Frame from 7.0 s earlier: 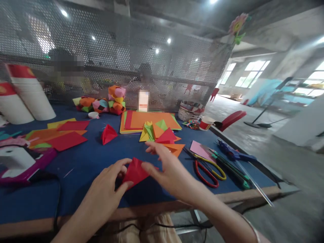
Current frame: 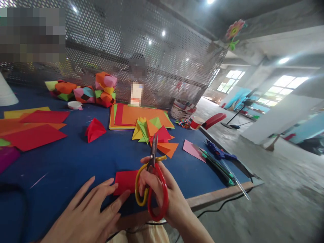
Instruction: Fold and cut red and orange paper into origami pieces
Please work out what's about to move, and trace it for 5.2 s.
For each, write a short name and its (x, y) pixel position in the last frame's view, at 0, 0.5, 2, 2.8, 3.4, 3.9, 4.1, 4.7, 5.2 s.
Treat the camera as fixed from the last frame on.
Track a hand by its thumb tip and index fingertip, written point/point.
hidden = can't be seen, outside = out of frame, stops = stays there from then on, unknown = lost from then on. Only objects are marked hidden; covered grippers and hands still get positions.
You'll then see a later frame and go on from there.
red origami paper: (131, 182) (131, 182) (131, 182) (131, 182) (131, 182) (131, 182) (131, 182) (134, 184) (135, 188)
scissors with red and yellow handles: (152, 174) (151, 170) (129, 176) (146, 175) (185, 171) (204, 165) (211, 169) stops
left hand: (113, 214)/(129, 197) (111, 218)/(126, 198) (97, 199)/(102, 168) (96, 205)/(114, 178) (94, 201)/(109, 173) (128, 193)/(129, 160) (132, 193)/(134, 159) (130, 192)/(135, 162) (122, 196)/(137, 185)
right hand: (142, 168)/(140, 163) (141, 162)/(141, 164) (126, 167)/(124, 167) (137, 166)/(138, 165) (171, 163)/(172, 166) (204, 165)/(203, 158) (176, 167)/(171, 160) (148, 183)/(148, 172) (145, 200)/(144, 197)

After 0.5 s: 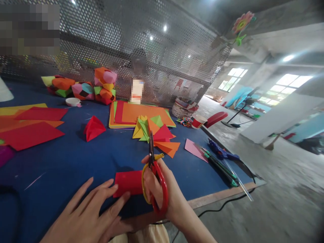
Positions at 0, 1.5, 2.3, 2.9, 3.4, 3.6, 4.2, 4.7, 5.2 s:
red origami paper: (132, 183) (132, 183) (132, 183) (132, 183) (132, 183) (132, 183) (134, 184) (135, 188) (132, 188)
scissors with red and yellow handles: (153, 172) (129, 179) (148, 178) (189, 174) (207, 165) (216, 171) stops
left hand: (111, 220)/(126, 199) (96, 201)/(102, 169) (95, 207)/(114, 179) (93, 202)/(108, 174) (128, 196)/(130, 162) (133, 196)/(135, 161) (131, 195)/(136, 164) (123, 199)/(138, 187) (103, 210)/(122, 210)
right hand: (142, 163)/(142, 165) (126, 168)/(124, 167) (138, 168)/(139, 166) (174, 165)/(175, 167) (206, 165)/(206, 158) (178, 168)/(173, 160) (149, 184)/(149, 173) (147, 203)/(146, 201) (166, 193)/(149, 187)

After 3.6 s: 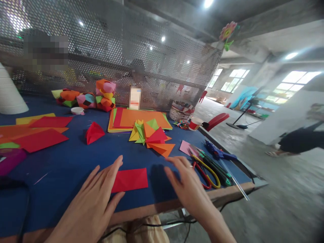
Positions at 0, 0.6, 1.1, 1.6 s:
red origami paper: (130, 180) (131, 184) (131, 188) (128, 188)
left hand: (124, 190)/(125, 158) (122, 189)/(125, 160) (115, 193)/(129, 183) (98, 202)/(114, 203)
right hand: (169, 167)/(166, 160) (141, 182)/(143, 172) (137, 197)/(135, 194) (155, 189)/(139, 183)

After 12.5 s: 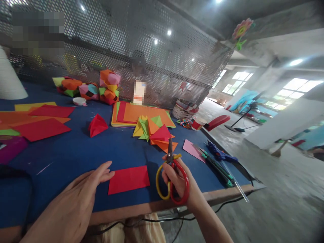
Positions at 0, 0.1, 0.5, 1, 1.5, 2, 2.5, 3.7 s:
red origami paper: (129, 180) (129, 180) (129, 180) (131, 179) (129, 181) (127, 149) (123, 146) (119, 139)
scissors with red and yellow handles: (172, 172) (185, 170) (199, 162) (194, 163) stops
right hand: (161, 161)/(163, 161) (176, 160)/(175, 160) (197, 163)/(198, 158) (144, 166)/(146, 166) (135, 187)/(142, 167) (142, 147)/(135, 147) (137, 143)/(131, 142) (132, 147)/(120, 146)

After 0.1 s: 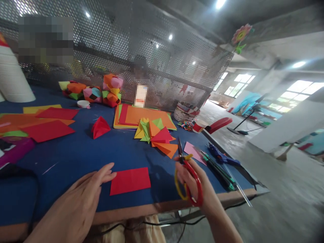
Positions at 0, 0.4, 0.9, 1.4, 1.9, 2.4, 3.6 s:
red origami paper: (131, 181) (131, 181) (132, 180) (131, 182) (128, 150) (125, 148) (121, 141)
scissors with red and yellow handles: (185, 171) (199, 164) (195, 165) stops
left hand: (97, 190)/(110, 167) (123, 180)/(129, 159) (121, 187)/(129, 159) (117, 188)/(125, 157) (129, 141)/(128, 137) (130, 141)/(129, 141) (127, 134)/(125, 134)
right hand: (176, 162)/(175, 162) (198, 166)/(199, 160) (145, 167)/(146, 167) (136, 188)/(143, 168) (143, 149)/(136, 149) (138, 145)/(132, 144) (133, 149)/(122, 148)

